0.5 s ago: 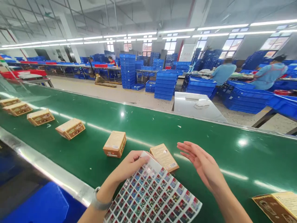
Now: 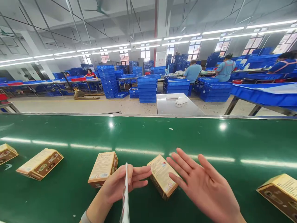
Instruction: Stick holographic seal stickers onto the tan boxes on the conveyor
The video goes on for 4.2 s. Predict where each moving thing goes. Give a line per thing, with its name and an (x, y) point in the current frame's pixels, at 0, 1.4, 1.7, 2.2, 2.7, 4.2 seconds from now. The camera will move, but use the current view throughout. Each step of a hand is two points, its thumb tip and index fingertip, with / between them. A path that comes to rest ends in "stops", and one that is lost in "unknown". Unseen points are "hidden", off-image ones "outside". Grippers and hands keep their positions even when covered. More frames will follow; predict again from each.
holographic sticker sheet: (126, 197) (108, 210) (106, 213) (80, 213) (130, 209) outside
tan box: (103, 168) (103, 168) (103, 168) (103, 168) (103, 168) (210, 184)
left hand: (129, 168)/(129, 184) (117, 173)/(112, 196) (121, 171)/(116, 197) (117, 164)/(117, 187) (128, 161)/(128, 177) (210, 222)/outside
right hand: (198, 152)/(177, 149) (183, 159)/(162, 162) (180, 160)/(160, 157) (179, 160)/(158, 156) (189, 156)/(166, 153) (211, 167)/(206, 165)

